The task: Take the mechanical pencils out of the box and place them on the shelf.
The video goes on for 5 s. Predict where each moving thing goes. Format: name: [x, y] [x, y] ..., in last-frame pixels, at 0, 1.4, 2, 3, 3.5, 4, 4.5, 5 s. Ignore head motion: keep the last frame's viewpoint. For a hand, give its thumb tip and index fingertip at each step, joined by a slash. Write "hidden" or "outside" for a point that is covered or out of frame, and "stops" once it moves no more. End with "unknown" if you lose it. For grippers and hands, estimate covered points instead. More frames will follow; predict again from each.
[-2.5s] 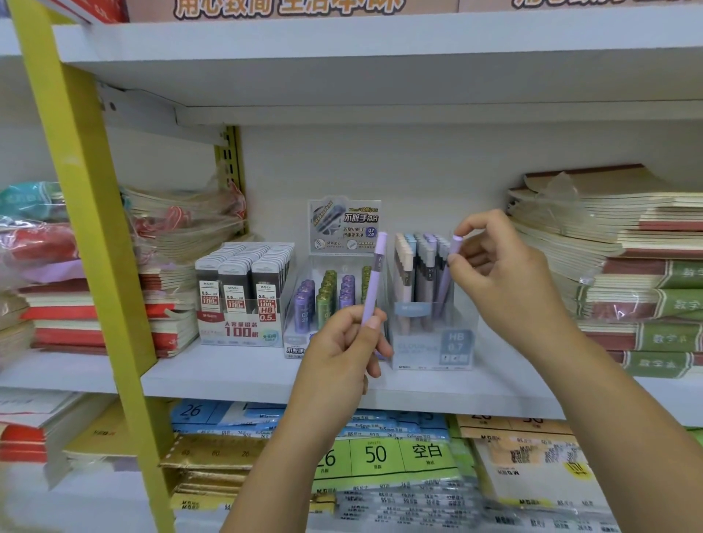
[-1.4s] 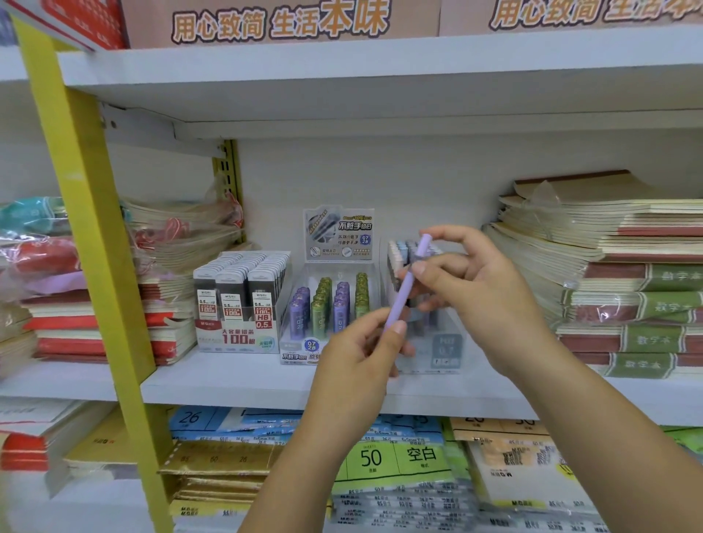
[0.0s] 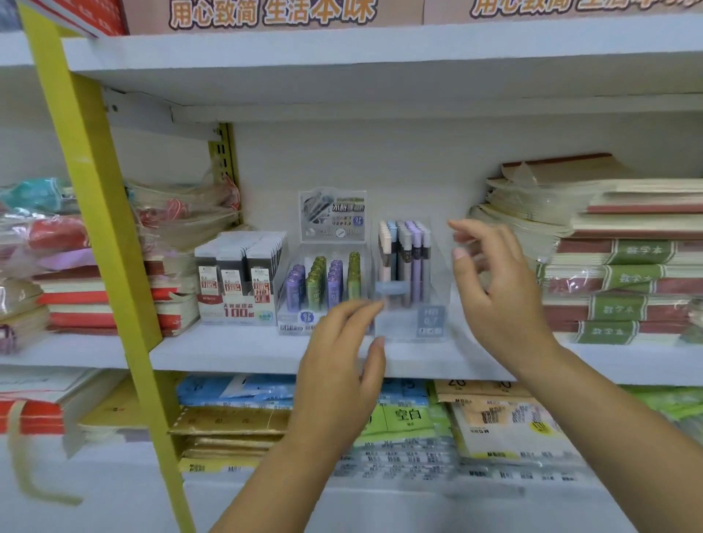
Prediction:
blue mechanical pencil: hidden outside outside [380, 499] [414, 308] [435, 258] [399, 256] [394, 261]
blue mechanical pencil: hidden hidden outside [376, 482] [395, 295] [356, 276] [358, 273] [347, 276]
blue mechanical pencil: hidden hidden outside [359, 499] [385, 307] [344, 286] [347, 283] [337, 286]
grey mechanical pencil: hidden outside outside [348, 500] [373, 316] [335, 294] [338, 293] [329, 297]
left hand: [383, 337]/[385, 297] outside outside [390, 488]/[406, 490] [400, 303]/[414, 307] [354, 279]/[367, 285] [356, 277]/[370, 276] [346, 280]/[362, 272]
right hand: [458, 247]/[446, 221] outside outside [390, 456]/[393, 418] [422, 268]/[441, 243] [432, 242]/[440, 213] [398, 244]/[401, 217] [396, 245]/[396, 231]

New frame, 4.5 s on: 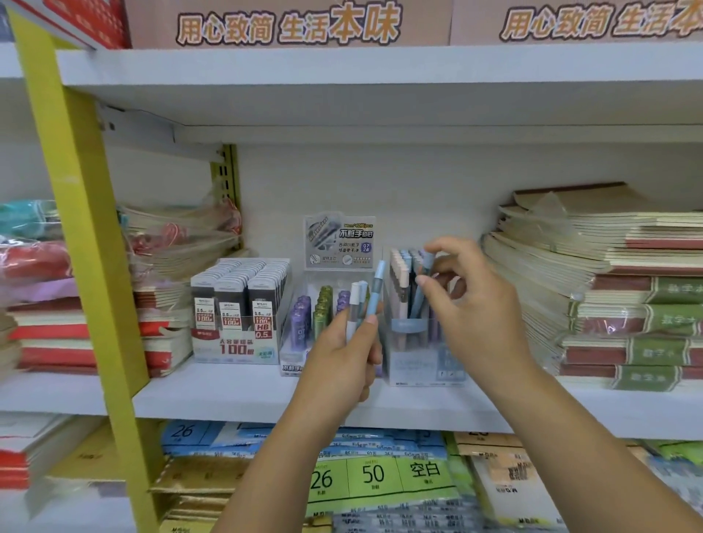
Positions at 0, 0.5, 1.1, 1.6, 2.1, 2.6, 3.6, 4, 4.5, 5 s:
blue mechanical pencil: [371, 308] [360, 311] [366, 307] [456, 259] [422, 301] hidden hidden hidden hidden hidden
blue mechanical pencil: [359, 319] [348, 321] [353, 316] [359, 320] [357, 330] [358, 322] [453, 273] [450, 272] [426, 300] [413, 302]
grey mechanical pencil: [349, 330] [339, 333] [342, 330] [346, 332] [343, 341] [341, 334] [353, 333] [349, 336] [351, 324] [371, 314]
left hand: [370, 311]/[385, 310] [358, 315]/[377, 307] [363, 311]/[383, 303] [369, 314]/[391, 309] [362, 325]/[365, 342] [360, 315]/[382, 314] [373, 313]/[399, 312] [362, 320]/[375, 335] [359, 312]/[385, 310] [377, 314]/[399, 316]
right hand: [418, 277]/[423, 249] [413, 277]/[414, 262] [430, 265]/[418, 236] [494, 218]/[502, 199] [425, 274]/[422, 254] [422, 281]/[408, 256] [468, 234]/[478, 206] [460, 245]/[466, 218] [425, 276]/[434, 253] [424, 272]/[411, 249]

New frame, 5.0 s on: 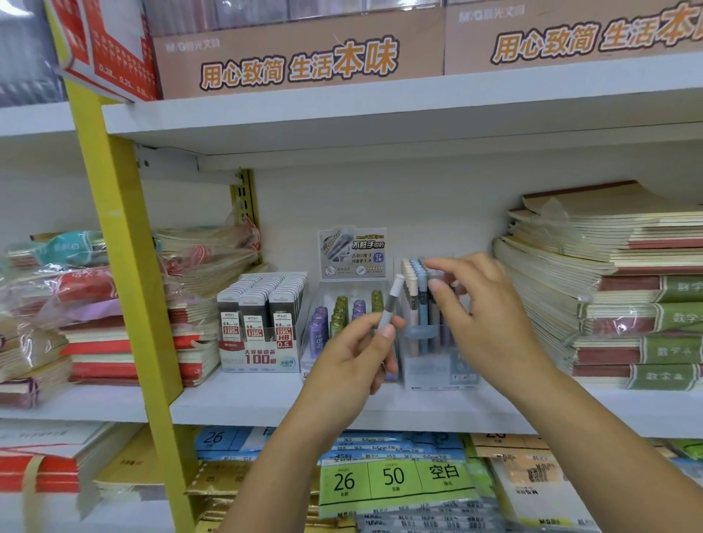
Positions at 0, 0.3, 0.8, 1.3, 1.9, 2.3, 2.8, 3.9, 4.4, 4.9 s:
grey mechanical pencil: [383, 322] [426, 300] [475, 298] [456, 309] [455, 316] stops
left hand: [389, 322]/[410, 323] [416, 324]/[430, 317] [415, 351]/[415, 313] [414, 351]/[416, 312] [363, 519]/[372, 499] outside outside outside outside outside
right hand: [432, 281]/[419, 260] [442, 266]/[436, 253] [480, 267]/[469, 251] [464, 285]/[459, 270] [485, 467]/[479, 458] outside outside outside outside outside

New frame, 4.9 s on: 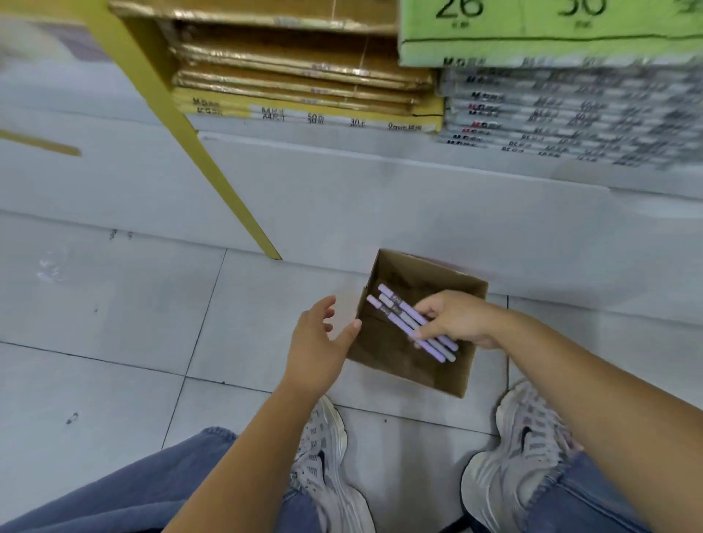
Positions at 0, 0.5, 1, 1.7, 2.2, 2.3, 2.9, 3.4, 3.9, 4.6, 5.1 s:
purple mechanical pencil: [418, 316] [624, 91] hidden hidden hidden hidden hidden hidden hidden hidden hidden
grey mechanical pencil: [417, 327] [534, 116] hidden hidden hidden hidden hidden hidden hidden hidden hidden
purple mechanical pencil: [406, 329] [516, 95] hidden hidden hidden hidden hidden hidden hidden hidden hidden
left hand: [358, 317]/[336, 294] [583, 192]/[635, 157] unknown
right hand: [413, 336]/[407, 332] [606, 146]/[590, 97] unknown

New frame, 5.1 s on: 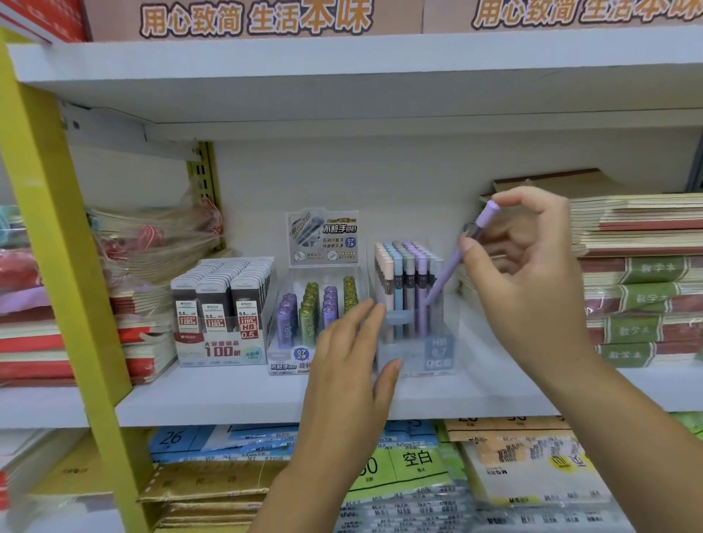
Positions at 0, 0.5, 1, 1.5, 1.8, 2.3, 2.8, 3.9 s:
purple mechanical pencil: [459, 254] [434, 290] [421, 293] stops
left hand: [401, 356]/[385, 297] [400, 360]/[384, 303] [376, 359]/[364, 305] [322, 351]/[309, 299] [320, 353]/[303, 296] [333, 333]/[322, 278] [233, 326]/[232, 268] [251, 330]/[247, 267]
right hand: [462, 242]/[491, 200] [430, 279]/[437, 244] [415, 318]/[427, 270] [399, 352]/[400, 292] [394, 343]/[406, 279] [380, 281]/[383, 241] [289, 345]/[291, 297] [291, 330]/[306, 287]

